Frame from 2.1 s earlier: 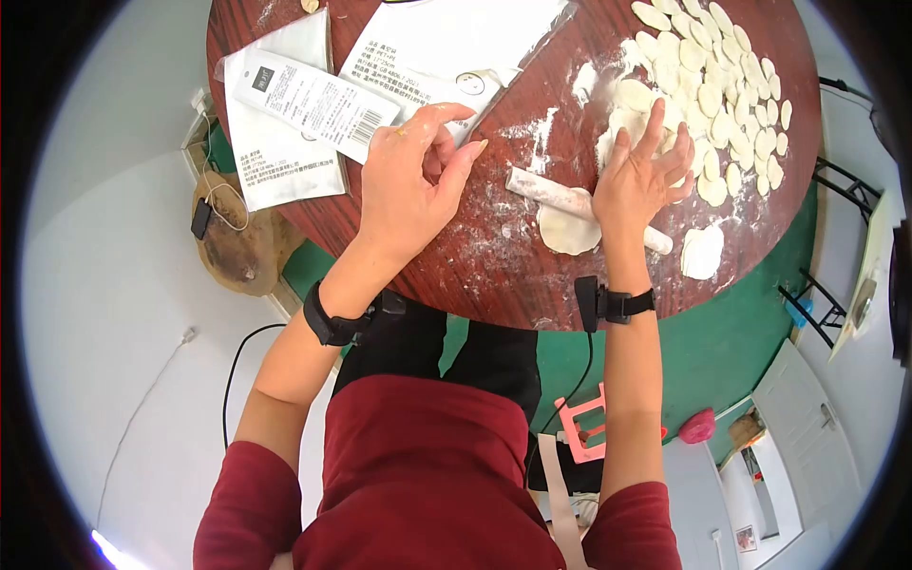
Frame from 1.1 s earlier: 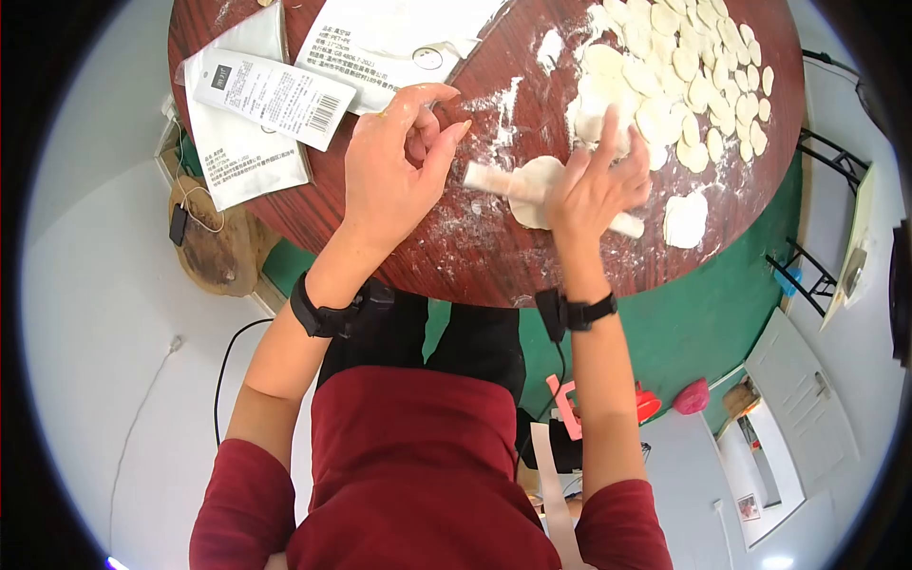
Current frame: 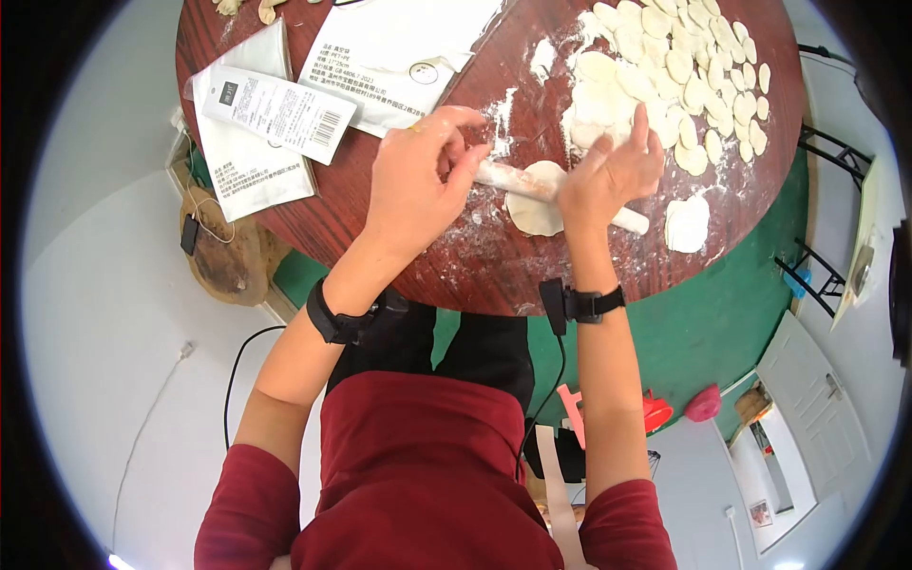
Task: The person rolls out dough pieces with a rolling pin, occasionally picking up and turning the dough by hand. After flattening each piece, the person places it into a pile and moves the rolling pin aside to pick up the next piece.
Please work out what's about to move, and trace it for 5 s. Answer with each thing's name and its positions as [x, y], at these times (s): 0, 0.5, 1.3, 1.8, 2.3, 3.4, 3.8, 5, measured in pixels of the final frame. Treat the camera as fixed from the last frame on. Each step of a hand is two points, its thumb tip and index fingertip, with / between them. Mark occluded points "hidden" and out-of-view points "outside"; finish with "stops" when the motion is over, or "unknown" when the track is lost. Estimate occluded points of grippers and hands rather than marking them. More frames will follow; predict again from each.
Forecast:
wooden rolling pin: [559, 194] [562, 234] [551, 299] [572, 219] [554, 196] [549, 239] [551, 257] [578, 265]
round dough wrapper: [539, 201] [554, 201] [570, 213] [557, 210] [557, 210] [552, 208] [551, 212] [545, 203]
left hand: [479, 151]/[480, 123] [549, 183]/[559, 166] [549, 207]/[541, 190] [492, 157]/[489, 145] [441, 138]/[436, 118] [538, 180]/[541, 160] [557, 202]/[555, 184] [573, 203]/[568, 167]
right hand: [596, 137]/[638, 109] [541, 246]/[567, 223] [528, 312]/[545, 288] [560, 232]/[581, 210] [579, 153]/[610, 132] [525, 241]/[554, 209] [532, 266]/[537, 242] [601, 206]/[585, 200]

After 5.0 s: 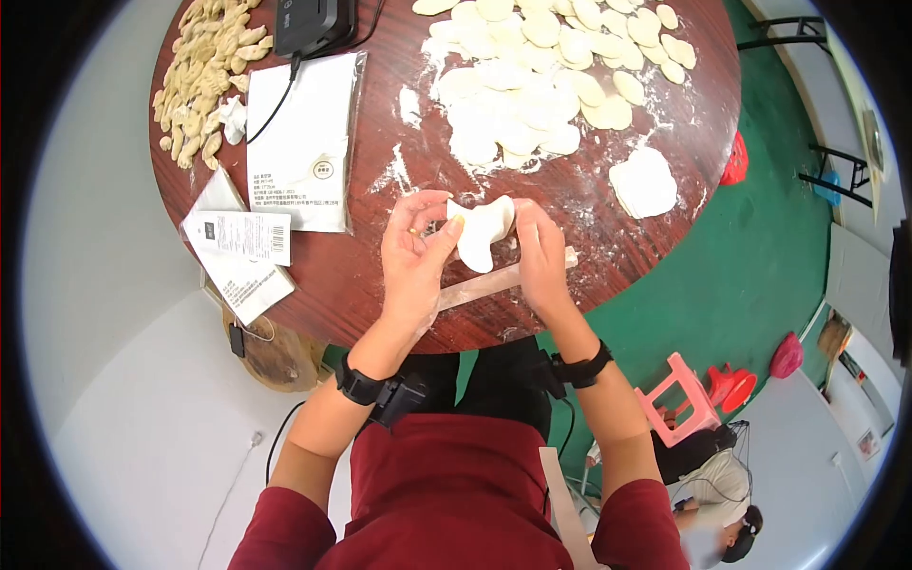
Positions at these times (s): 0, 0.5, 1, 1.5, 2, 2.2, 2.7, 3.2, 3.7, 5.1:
wooden rolling pin: [494, 281] [507, 289] [483, 264] [488, 252] [490, 255] [490, 255] [485, 256] [477, 257] [475, 257] [463, 265]
round dough wrapper: [479, 229] [529, 202] [606, 210] [648, 181] [648, 179] [648, 179] [644, 180] [639, 179] [644, 181] [648, 181]
left hand: [462, 225]/[449, 194] [498, 307]/[498, 267] [485, 282]/[492, 259] [484, 270]/[484, 243] [485, 270]/[487, 244] [485, 269]/[487, 244] [484, 270]/[486, 245] [485, 271]/[484, 246] [483, 271]/[485, 247] [489, 265]/[486, 243]
right hand: [514, 212]/[501, 212] [555, 197]/[544, 185] [628, 208]/[616, 197] [676, 190]/[677, 181] [649, 201]/[664, 192] [637, 200]/[647, 196] [649, 194]/[661, 176] [643, 184]/[664, 150] [663, 156]/[668, 150] [510, 267]/[502, 234]

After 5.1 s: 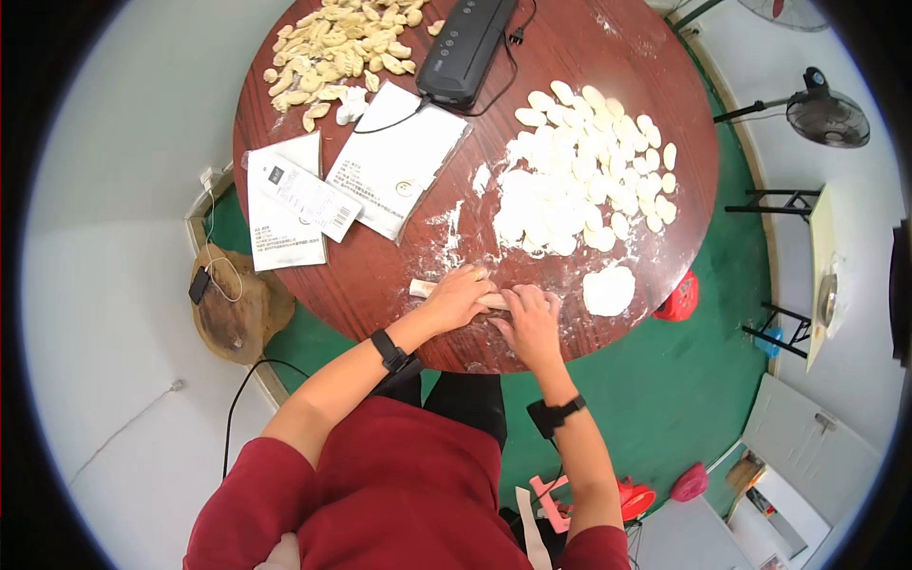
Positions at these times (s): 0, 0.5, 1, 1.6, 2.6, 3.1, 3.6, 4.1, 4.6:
wooden rolling pin: [480, 298] [536, 323] [551, 310] [544, 307] [529, 321] [510, 316] [491, 293] stops
small flat dough piece: hidden hidden hidden [496, 221] [495, 271] [495, 287] stops
left hand: [486, 308]/[492, 292] [512, 228]/[498, 216] [516, 235]/[509, 219] [491, 228]/[480, 229] [489, 277]/[490, 261] [484, 285]/[484, 275] [460, 283]/[452, 270] [459, 295]/[449, 279] [409, 272]/[416, 253]
right hand: [503, 314]/[508, 289] [557, 338]/[563, 320] [573, 330]/[582, 313] [567, 326]/[574, 308] [548, 332]/[552, 314] [532, 326]/[534, 307] [508, 306]/[514, 285] [507, 263]/[526, 244] [516, 250]/[530, 243]

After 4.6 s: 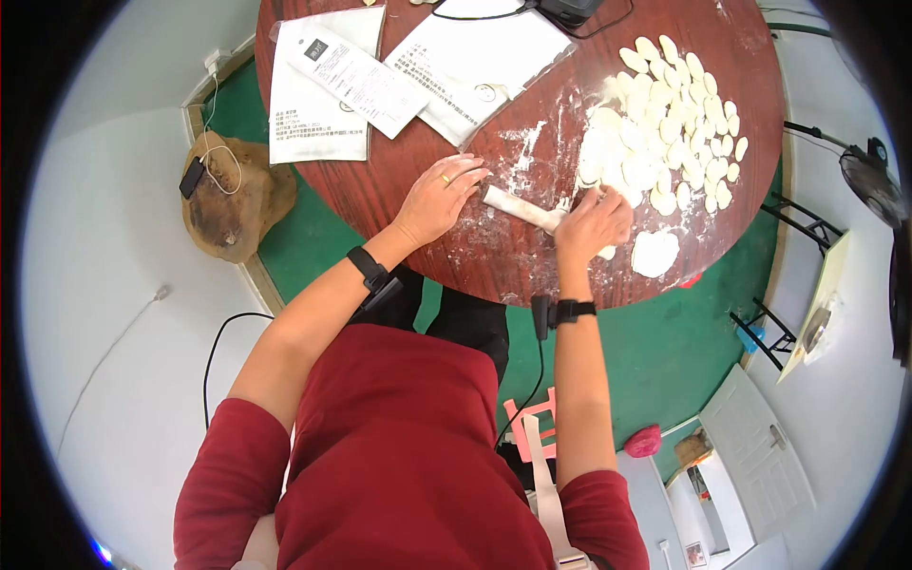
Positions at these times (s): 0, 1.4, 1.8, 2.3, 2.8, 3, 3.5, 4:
wooden rolling pin: [550, 222] [562, 233] [540, 249] [537, 257] [544, 235] [538, 240] [537, 218] [527, 236]
small flat dough piece: [559, 219] [555, 217] [554, 226] [540, 231] stops
left hand: [471, 187]/[485, 169] [553, 198]/[557, 189] [558, 219]/[563, 209] [530, 215]/[539, 213] [500, 184]/[507, 178] [478, 179]/[484, 172] [480, 156]/[486, 150] [480, 154]/[485, 148]
right hand: [589, 191]/[605, 188] [597, 191]/[612, 191] [532, 256]/[558, 240] [531, 266]/[553, 249] [545, 216]/[565, 189] [544, 224]/[557, 190] [555, 188]/[575, 153] [540, 216]/[560, 182]

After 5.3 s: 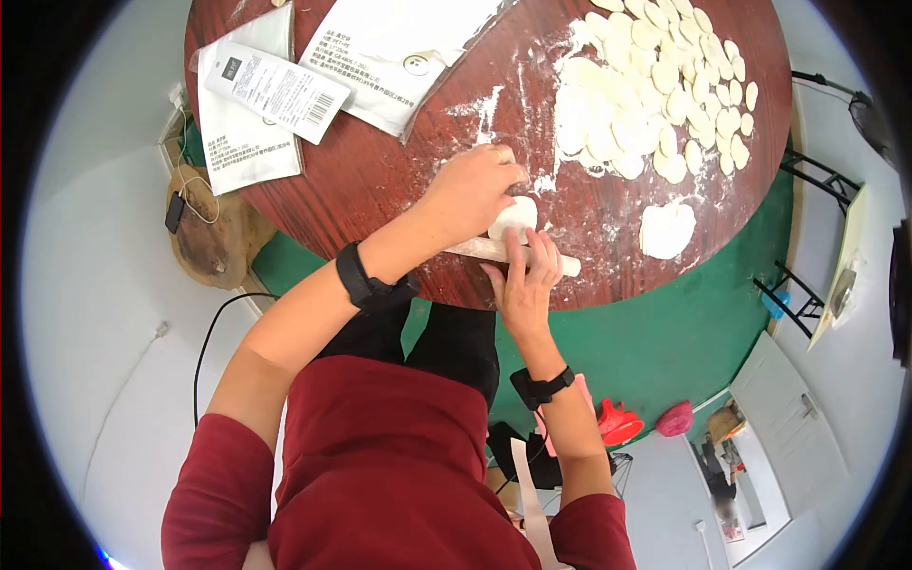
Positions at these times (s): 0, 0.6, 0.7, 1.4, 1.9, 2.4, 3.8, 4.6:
wooden rolling pin: [499, 251] [511, 281] [511, 282] [539, 243] [532, 215] [528, 214] [518, 259] [512, 267]
small flat dough piece: [513, 218] [512, 238] [510, 243] [540, 213] [540, 213] [540, 213] [538, 219] [543, 206]
left hand: [508, 197]/[516, 181] [520, 221]/[526, 211] [518, 225]/[524, 216] [514, 163]/[511, 140] [462, 135]/[456, 112] [438, 127]/[433, 103] [531, 203]/[536, 180] [543, 230]/[550, 224]
right hand: [484, 264]/[519, 227] [514, 292]/[519, 270] [518, 294]/[523, 272] [543, 257]/[557, 235] [570, 171]/[600, 142] [581, 166]/[627, 139] [529, 254]/[572, 227] [508, 278]/[524, 254]

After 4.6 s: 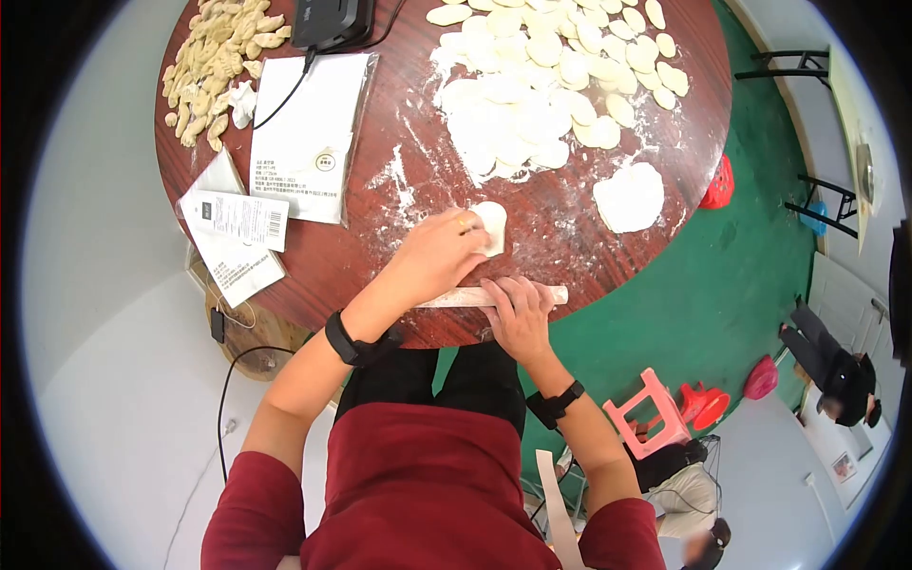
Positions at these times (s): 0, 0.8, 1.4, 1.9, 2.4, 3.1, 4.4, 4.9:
wooden rolling pin: [482, 296] [482, 246] [469, 213] [464, 233] [470, 206] [500, 166] [464, 175] [455, 216]
small flat dough piece: [487, 229] [469, 227] [469, 227] [469, 227] [469, 227] [476, 223] [451, 205] [456, 218]
left hand: [480, 255]/[483, 247] [421, 219]/[401, 211] [329, 226]/[315, 225] [314, 225]/[299, 222] [360, 239]/[354, 234] [450, 222]/[438, 202] [441, 268]/[435, 219] [420, 289]/[405, 247]
right hand: [485, 307]/[486, 280] [490, 261]/[485, 232] [470, 173]/[491, 130] [462, 211]/[471, 164] [484, 154]/[503, 114] [510, 204]/[528, 182] [484, 204]/[500, 182] [468, 232]/[478, 208]

